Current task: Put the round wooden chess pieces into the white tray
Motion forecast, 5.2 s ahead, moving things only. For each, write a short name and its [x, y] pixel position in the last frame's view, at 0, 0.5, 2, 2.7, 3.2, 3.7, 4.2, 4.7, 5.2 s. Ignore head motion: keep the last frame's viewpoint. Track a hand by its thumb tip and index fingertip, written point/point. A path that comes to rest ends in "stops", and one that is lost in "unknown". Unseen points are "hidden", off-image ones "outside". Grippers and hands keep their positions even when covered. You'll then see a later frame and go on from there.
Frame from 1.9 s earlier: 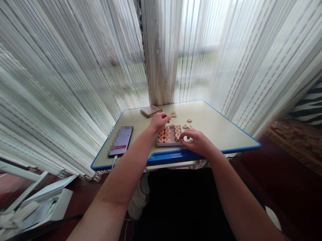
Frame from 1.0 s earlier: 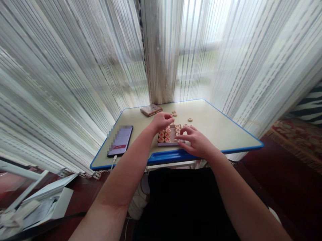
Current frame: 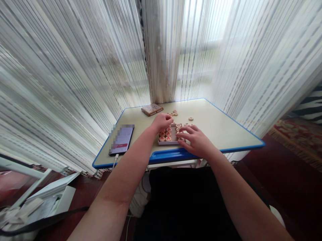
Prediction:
round wooden chess piece: hidden hidden [174, 127] [180, 121] [183, 115] [188, 124] [184, 138] [181, 134] [181, 138]
left hand: [174, 119]/[172, 122] [173, 119]/[171, 122] [164, 107]/[163, 115] [165, 111]/[163, 117] [165, 111]/[164, 116] [158, 117]/[158, 115] [158, 115]/[159, 117] [160, 116]/[160, 119] [161, 117]/[161, 119]
right hand: [180, 140]/[176, 137] [179, 141]/[176, 137] [193, 110]/[192, 111] [183, 117]/[178, 119] [182, 116]/[179, 114] [190, 120]/[188, 119] [184, 139]/[184, 134] [183, 139]/[180, 138] [183, 139]/[181, 139]

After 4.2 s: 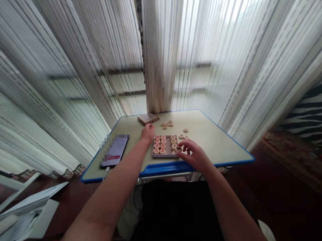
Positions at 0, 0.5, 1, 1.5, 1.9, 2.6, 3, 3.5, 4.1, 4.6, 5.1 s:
round wooden chess piece: [186, 137] [186, 137] [186, 137] [186, 137] [186, 138] [171, 134] [168, 135] [168, 136] [168, 136] [169, 139] [169, 139]
left hand: [154, 125]/[154, 127] [155, 126]/[156, 129] [157, 127]/[157, 129] [157, 128]/[157, 130] [159, 128]/[159, 130] [165, 129]/[165, 131] [166, 132]/[168, 134] [165, 132]/[167, 134] [166, 133]/[167, 136] [170, 129]/[169, 137] [160, 121]/[163, 127]
right hand: [177, 152]/[178, 147] [176, 152]/[174, 151] [177, 152]/[175, 152] [176, 152]/[174, 153] [184, 142]/[182, 142] [170, 136]/[171, 134] [168, 138]/[168, 137] [168, 137]/[167, 139] [168, 136]/[168, 140] [183, 130]/[179, 132] [184, 133]/[179, 131]

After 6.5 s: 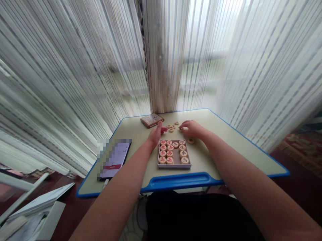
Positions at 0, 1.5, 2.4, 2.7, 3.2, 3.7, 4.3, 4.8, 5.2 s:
round wooden chess piece: [182, 130] [174, 143] stops
round wooden chess piece: hidden [173, 127] [175, 128] [176, 129] [181, 128] [171, 129] [169, 126] [171, 127] [175, 140]
left hand: [160, 120]/[168, 129] [167, 135]/[170, 132] [164, 132]/[170, 132] [164, 131]/[170, 132] [164, 130]/[169, 130] [173, 131]/[171, 128] [170, 128]/[170, 120] [170, 129]/[166, 112] [170, 137]/[171, 124]
right hand: [182, 130]/[179, 127] [176, 145]/[173, 142] [175, 129]/[172, 127] [176, 129]/[174, 129] [179, 130]/[177, 127] [171, 128]/[174, 128] [172, 129]/[172, 124] [172, 130]/[172, 126] [176, 142]/[175, 137]

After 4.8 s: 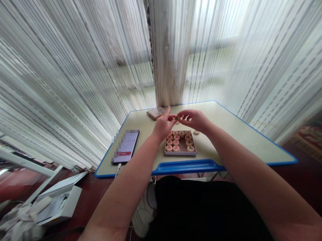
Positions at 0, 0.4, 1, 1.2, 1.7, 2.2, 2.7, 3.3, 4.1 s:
round wooden chess piece: [178, 118] [182, 130] [181, 140] stops
left hand: [177, 120]/[172, 104] [176, 128]/[177, 116] [174, 133]/[180, 124] [173, 133]/[180, 124] [175, 132]/[180, 124] [176, 133]/[180, 123] [175, 133]/[180, 124] [175, 132]/[180, 124] [174, 129]/[180, 124]
right hand: [179, 120]/[178, 117] [183, 132]/[182, 128] [183, 142]/[182, 139] [183, 141]/[183, 139] [182, 140]/[182, 138] [186, 143]/[185, 142] [180, 144]/[182, 143] [183, 141]/[181, 141] [185, 141]/[181, 141]

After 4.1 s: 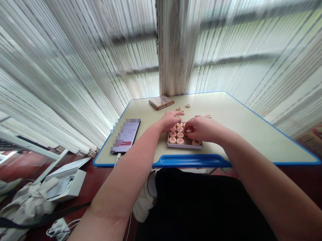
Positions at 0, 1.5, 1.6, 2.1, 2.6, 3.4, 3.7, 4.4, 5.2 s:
round wooden chess piece: [208, 116] hidden hidden hidden [199, 119] [193, 122] [195, 119] [189, 127] [189, 118]
left hand: [178, 120]/[185, 115] [177, 116]/[183, 115] [175, 115]/[181, 115] [171, 115]/[176, 115] [171, 115]/[176, 116] [171, 114]/[175, 114] [171, 115]/[175, 113] [172, 115]/[175, 113] [189, 118]/[187, 118]
right hand: [190, 133]/[186, 133] [187, 118]/[187, 115] [197, 109]/[194, 107] [198, 117]/[200, 115] [201, 120]/[196, 118] [193, 126]/[189, 121] [194, 123]/[189, 117] [187, 131]/[187, 125] [192, 121]/[192, 118]

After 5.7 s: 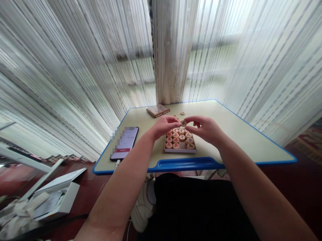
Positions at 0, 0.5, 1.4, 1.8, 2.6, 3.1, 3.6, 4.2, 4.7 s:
round wooden chess piece: [184, 123] [183, 133] stops
round wooden chess piece: hidden hidden hidden [196, 130] [184, 141] stops
left hand: [182, 125]/[180, 125] [178, 124]/[179, 124] [176, 125]/[177, 125] [173, 122]/[175, 123] [175, 123]/[176, 124] stops
right hand: [186, 126]/[183, 122] [184, 132]/[183, 130] [185, 133]/[183, 131] [198, 128]/[195, 126] [186, 141]/[181, 140] [185, 140]/[180, 141] [184, 141]/[182, 145] [187, 148]/[185, 148] [196, 132]/[190, 133]

